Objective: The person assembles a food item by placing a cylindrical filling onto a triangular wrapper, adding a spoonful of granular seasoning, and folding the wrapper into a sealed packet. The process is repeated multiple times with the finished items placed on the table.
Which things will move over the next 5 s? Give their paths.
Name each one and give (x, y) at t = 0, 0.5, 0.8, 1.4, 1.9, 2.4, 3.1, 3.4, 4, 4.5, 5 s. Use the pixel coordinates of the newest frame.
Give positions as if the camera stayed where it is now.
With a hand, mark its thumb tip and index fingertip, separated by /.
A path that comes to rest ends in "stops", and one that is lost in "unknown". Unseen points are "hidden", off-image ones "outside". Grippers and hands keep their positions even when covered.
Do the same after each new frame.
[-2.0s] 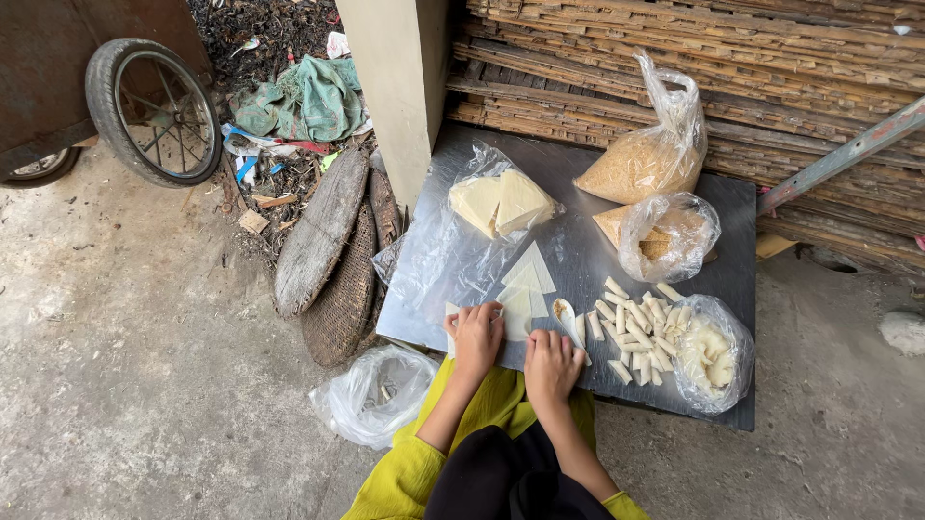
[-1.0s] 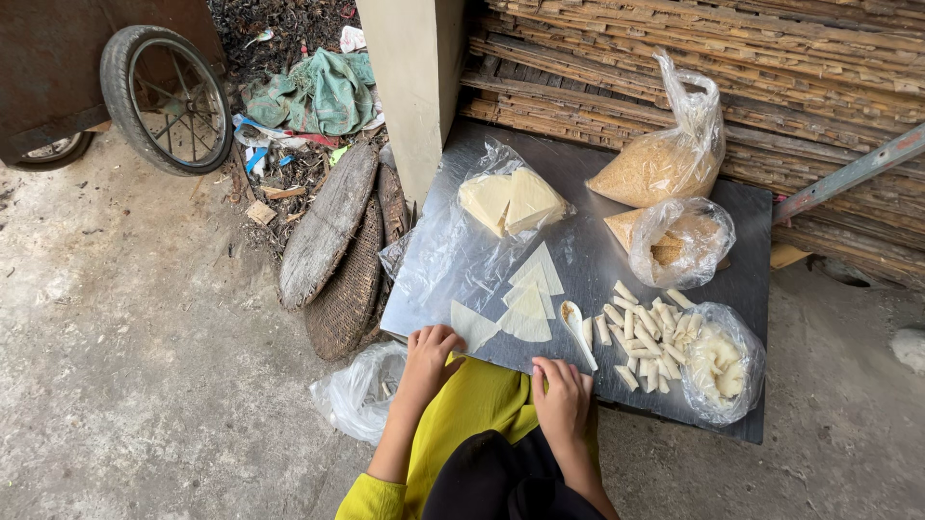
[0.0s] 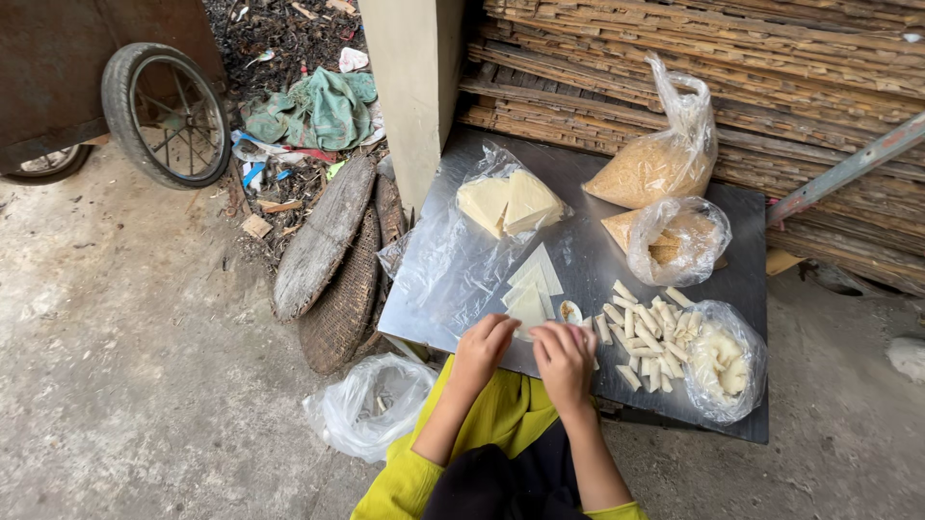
left hand: (510, 337)/(515, 323) (498, 354)/(500, 346) (494, 359)/(501, 344) (489, 364)/(499, 350) (486, 363)/(496, 348) (486, 364)/(496, 349) (489, 359)/(497, 344) (516, 337)/(508, 300) (529, 347)/(510, 302) stops
right hand: (533, 332)/(535, 325) (528, 358)/(527, 349) (543, 373)/(540, 355) (738, 405)/(722, 368) (749, 399)/(737, 376) (743, 402)/(736, 356) (764, 399)/(747, 385) (608, 362)/(576, 351) (552, 336)/(534, 301) (665, 324)/(650, 291) (757, 407)/(746, 375)

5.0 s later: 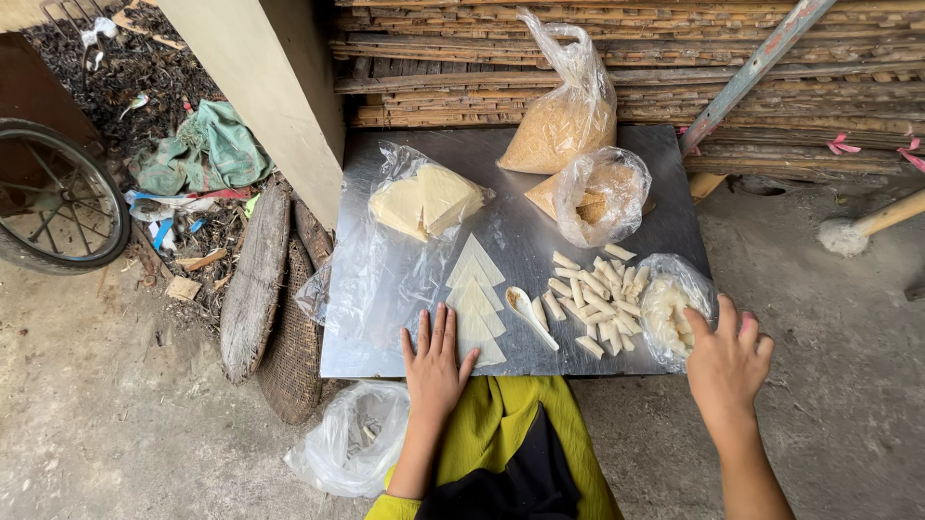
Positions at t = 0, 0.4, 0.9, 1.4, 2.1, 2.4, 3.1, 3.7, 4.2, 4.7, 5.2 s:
left hand: (477, 348)/(447, 309) (468, 341)/(448, 305) (461, 338)/(448, 305) (463, 338)/(448, 304) (462, 336)/(448, 304) (456, 316)/(448, 286) (454, 316)/(448, 285) (453, 315)/(447, 286) stops
right hand: (706, 344)/(689, 315) (639, 325)/(611, 307) (504, 325)/(470, 291) (501, 334)/(464, 305) (497, 302)/(464, 269) (494, 298)/(463, 268) (497, 277)/(467, 247) (507, 276)/(467, 256) (509, 251)/(474, 226) (502, 268)/(471, 240) (512, 298)/(474, 267)

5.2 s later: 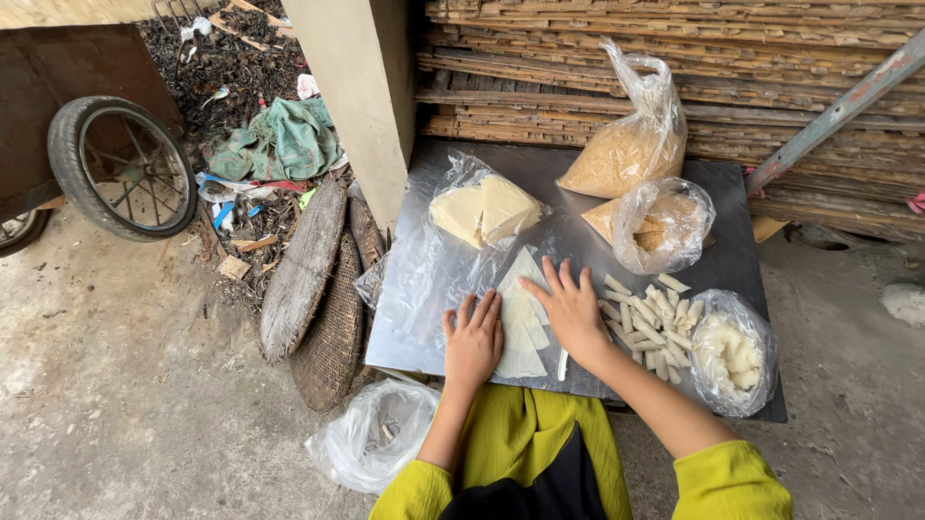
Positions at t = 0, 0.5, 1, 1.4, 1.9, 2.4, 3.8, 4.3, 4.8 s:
white plastic spoon: (564, 355) (564, 355) (564, 355) (564, 355) (564, 355) (564, 355) (598, 332) (662, 243) (668, 240)
left hand: (497, 322)/(494, 296) (495, 321)/(493, 297) (497, 320)/(495, 297) (492, 324)/(496, 300) (696, 381)/(699, 366) (692, 367)/(717, 380) (494, 377)/(492, 360) stops
right hand: (557, 312)/(523, 276) (570, 279)/(555, 233) (647, 387)/(636, 340) (713, 421)/(751, 375) (710, 410)/(756, 362) (684, 429)/(733, 385) (628, 348)/(615, 343) (689, 250)/(679, 247) (698, 255)/(686, 250)

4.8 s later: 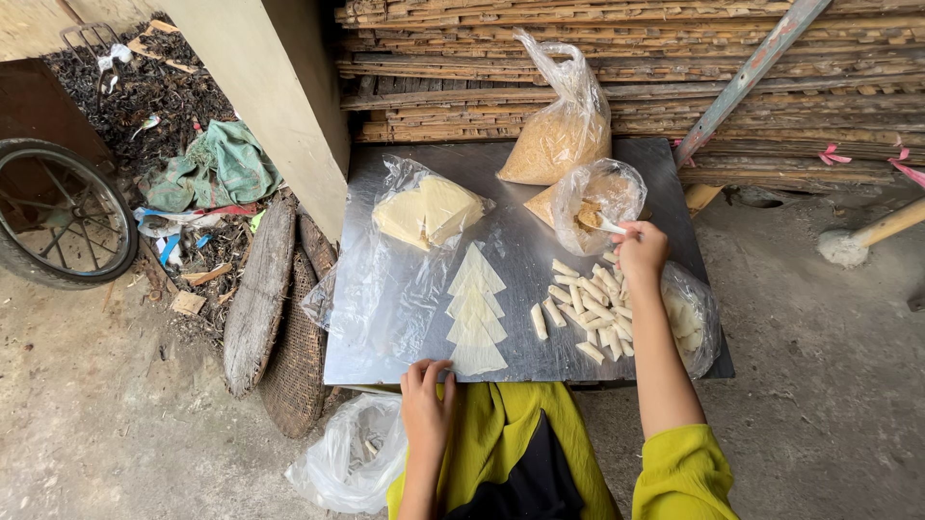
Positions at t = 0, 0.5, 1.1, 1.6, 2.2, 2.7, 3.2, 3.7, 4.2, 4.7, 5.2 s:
white plastic spoon: (600, 221) (543, 284) (479, 350) (479, 350) (487, 346) (488, 344) (484, 343) (485, 344) (517, 329) (517, 332) (520, 337)
left hand: (451, 378)/(447, 364) (452, 373)/(447, 364) (453, 369)/(452, 364) (451, 372)/(452, 356) (453, 371)/(454, 361) (454, 372)/(454, 362) (454, 373)/(454, 363) (455, 373)/(455, 363) (463, 371)/(466, 353) (462, 378)/(468, 361) (461, 379)/(464, 365)
right hand: (631, 231)/(620, 228) (576, 294)/(565, 291) (511, 354)/(502, 350) (516, 355)/(506, 352) (519, 358)/(511, 351) (521, 361)/(511, 351) (520, 363)/(512, 353) (520, 363)/(512, 355) (543, 354)/(540, 346) (534, 361)/(549, 345) (491, 379)/(491, 359)

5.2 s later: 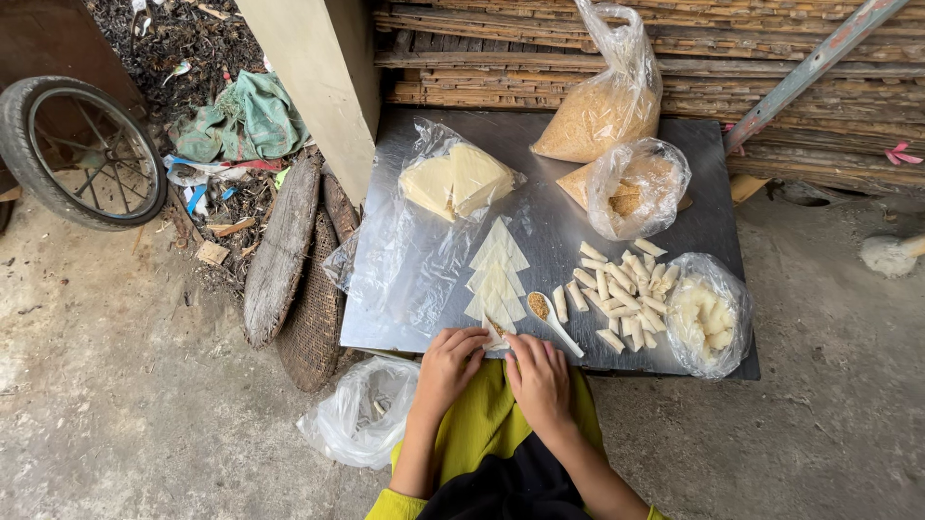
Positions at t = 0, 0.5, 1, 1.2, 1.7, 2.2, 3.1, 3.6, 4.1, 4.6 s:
triangular pastry wrapper: (496, 334) (492, 333) (490, 317) (489, 314) (491, 316) (493, 316) (488, 315) (489, 311) (488, 304) (490, 297)
left hand: (480, 355)/(484, 340) (481, 343)/(480, 336) (481, 313)/(478, 311) (482, 313)/(480, 306) (485, 328)/(484, 316) (483, 320)/(484, 315) (486, 318)/(485, 311) (486, 317)/(482, 311) (488, 311)/(485, 303) (485, 308)/(483, 296)
right hand: (509, 357)/(511, 337) (497, 352)/(501, 322) (495, 316)/(499, 313) (493, 313)/(498, 311) (497, 324)/(500, 314) (506, 310)/(512, 312) (491, 324)/(493, 312) (492, 314)/(493, 301) (493, 309)/(494, 303) (495, 305)/(493, 297)

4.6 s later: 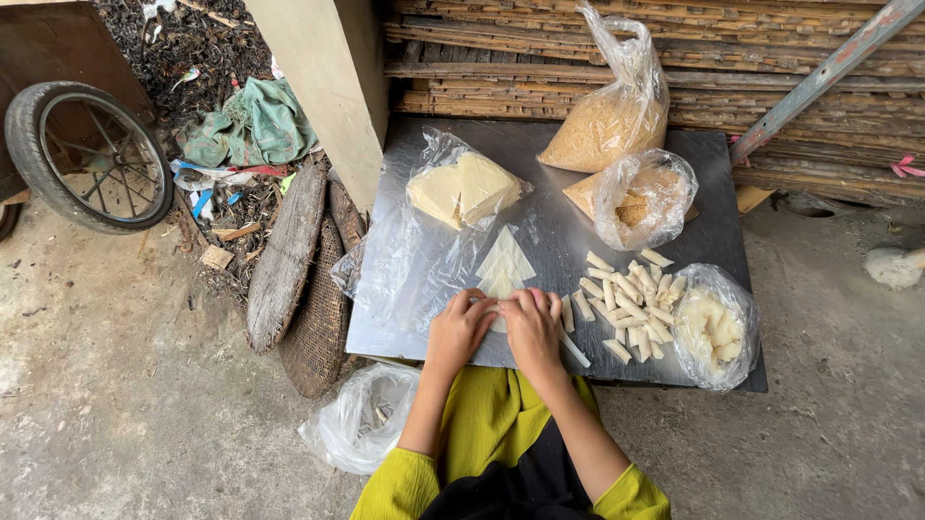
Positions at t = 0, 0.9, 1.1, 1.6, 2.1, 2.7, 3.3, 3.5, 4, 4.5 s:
white plastic spoon: (567, 339) (567, 339) (567, 339) (567, 339) (558, 322) (523, 313) (520, 307) stops
triangular pastry wrapper: (499, 303) (512, 293) (520, 277) (648, 283) stops
left hand: (493, 314)/(492, 302) (491, 319)/(487, 316) (490, 323)/(485, 320) (478, 316)/(475, 305) (479, 318)/(477, 309) (480, 318)/(480, 307) (475, 322)/(478, 308) (475, 321)/(478, 307) (477, 321)/(484, 307) (484, 324)/(493, 307)
right hand: (503, 311)/(502, 303) (499, 302)/(503, 280) (506, 290)/(507, 281) (648, 292)/(660, 284) (565, 337)/(577, 336) (539, 322)/(542, 311) stops

